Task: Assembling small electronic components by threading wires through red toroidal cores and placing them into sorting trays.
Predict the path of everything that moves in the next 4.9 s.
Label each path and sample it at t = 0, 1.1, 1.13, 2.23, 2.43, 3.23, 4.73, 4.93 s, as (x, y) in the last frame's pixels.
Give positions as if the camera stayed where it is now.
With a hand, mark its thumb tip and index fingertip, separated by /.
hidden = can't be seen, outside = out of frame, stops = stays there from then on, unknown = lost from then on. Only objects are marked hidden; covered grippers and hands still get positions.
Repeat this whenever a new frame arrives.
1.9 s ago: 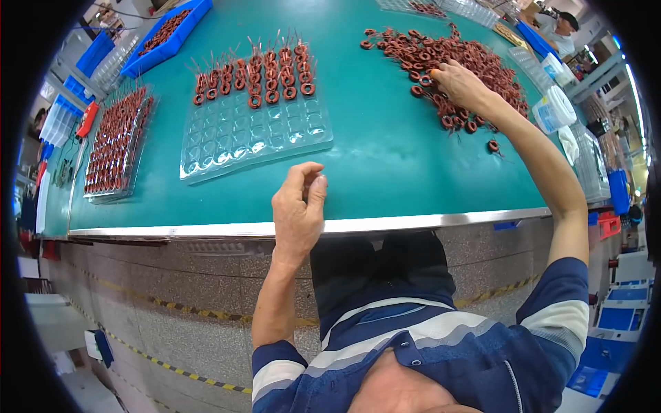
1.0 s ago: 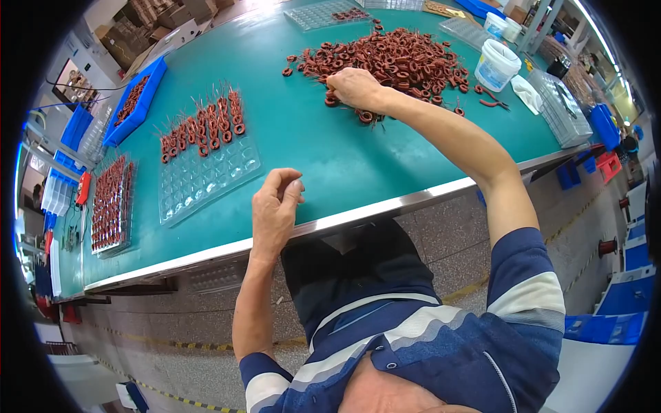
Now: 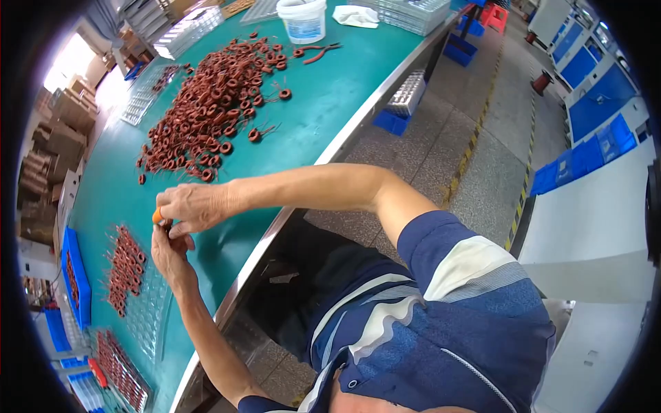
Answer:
red wire-wound toroidal coil: (166, 224) hidden hidden (183, 265) (186, 265) (195, 281) (204, 283) (200, 292)
left hand: (154, 227)/(169, 219) (171, 244)/(183, 235) (171, 244)/(184, 235) (184, 260)/(184, 251) (190, 262)/(188, 252) (201, 280)/(198, 263) (193, 290)/(211, 272) (198, 290)/(209, 278)
right hand: (169, 238)/(161, 223) (178, 235)/(176, 228) (178, 235)/(176, 228) (187, 223)/(192, 229) (190, 239)/(196, 246) (203, 249)/(193, 246) (193, 253)/(205, 250) (192, 261)/(196, 259)

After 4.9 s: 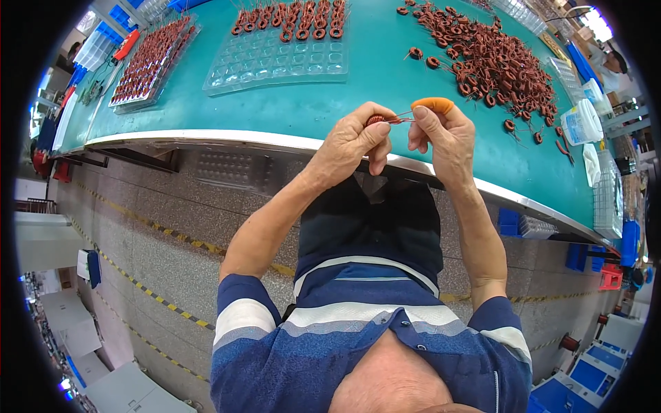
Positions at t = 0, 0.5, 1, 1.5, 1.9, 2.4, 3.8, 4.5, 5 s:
red wire-wound toroidal coil: (377, 122) (382, 115) (386, 126) (396, 113) (390, 115) (381, 114) (352, 107) (269, 27) (272, 30)
left hand: (388, 121)/(396, 127) (393, 119)/(391, 109) (390, 144)/(395, 121) (404, 121)/(402, 112) (394, 121)/(398, 112) (391, 114)/(397, 117) (354, 104)/(366, 102) (315, 95)/(314, 87) (311, 97)/(313, 89)
right hand: (420, 107)/(412, 107) (413, 107)/(402, 120) (407, 110)/(402, 122) (422, 109)/(418, 120) (417, 106)/(412, 109) (405, 106)/(401, 110) (366, 99)/(369, 88) (268, 19)/(267, 17) (372, 23)/(375, 13)

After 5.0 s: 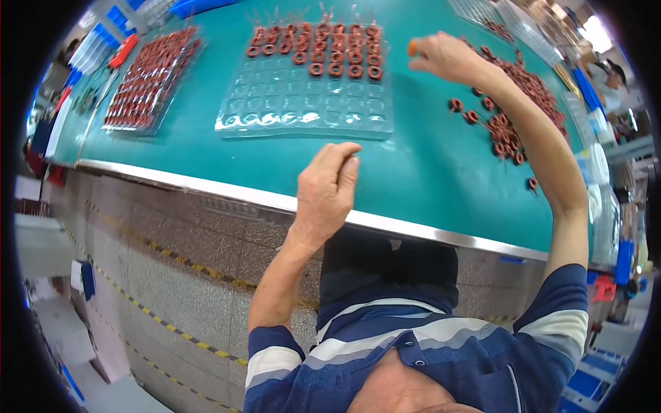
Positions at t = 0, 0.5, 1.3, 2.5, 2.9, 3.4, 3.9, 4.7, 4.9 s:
red wire-wound toroidal coil: (455, 105) (446, 120) (432, 177) (412, 163) (408, 160) (408, 161) (400, 166) (402, 173) (401, 167)
left hand: (355, 160)/(357, 149) (385, 150)/(386, 140) (444, 179)/(442, 173) (427, 168)/(426, 162) (419, 165)/(422, 159) (422, 174)/(420, 156) (414, 174)/(413, 164) (417, 174)/(413, 171) (416, 167)/(410, 159)
right hand: (413, 64)/(415, 51) (446, 127)/(439, 95) (455, 166)/(451, 157) (450, 164)/(440, 160) (449, 147)/(429, 150) (446, 165)/(421, 167) (449, 159)/(434, 153) (450, 155)/(445, 153) (456, 163)/(442, 167)

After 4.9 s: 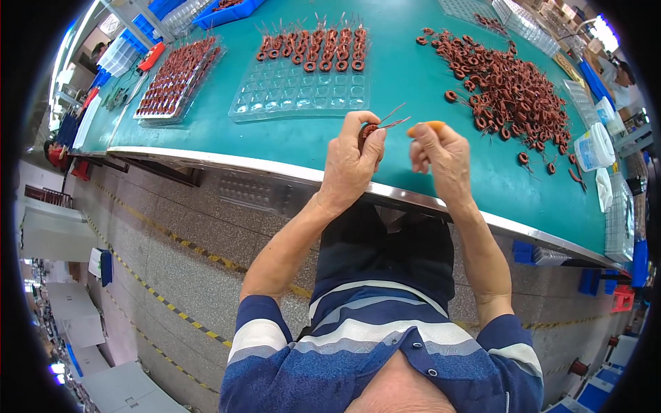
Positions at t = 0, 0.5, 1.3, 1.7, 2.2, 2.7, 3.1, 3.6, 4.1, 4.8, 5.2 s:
red wire-wound toroidal coil: (369, 132) (388, 146) (388, 145) (385, 149) (378, 149) (366, 153) (353, 145) (308, 59) (295, 66) stops
red wire-wound toroidal coil: (450, 96) (450, 96) (450, 96) (450, 96) (450, 96) (450, 96) (450, 96) (450, 96) (450, 96) (428, 101) (397, 126)
left hand: (381, 129)/(378, 126) (398, 162)/(394, 138) (399, 143)/(396, 144) (395, 143)/(394, 145) (389, 145)/(389, 146) (373, 147)/(377, 150) (361, 140)/(362, 141) (334, 130)/(323, 115) (338, 133)/(335, 121) (349, 129)/(353, 124) (387, 121)/(406, 131)
right hand: (418, 124)/(411, 133) (408, 131)/(407, 145) (409, 135)/(407, 138) (446, 125)/(428, 124) (428, 130)/(428, 121) (389, 152)/(396, 136) (378, 138)/(382, 127) (316, 43)/(318, 39) (327, 32)/(329, 22) (427, 113)/(423, 84) (414, 146)/(410, 111)

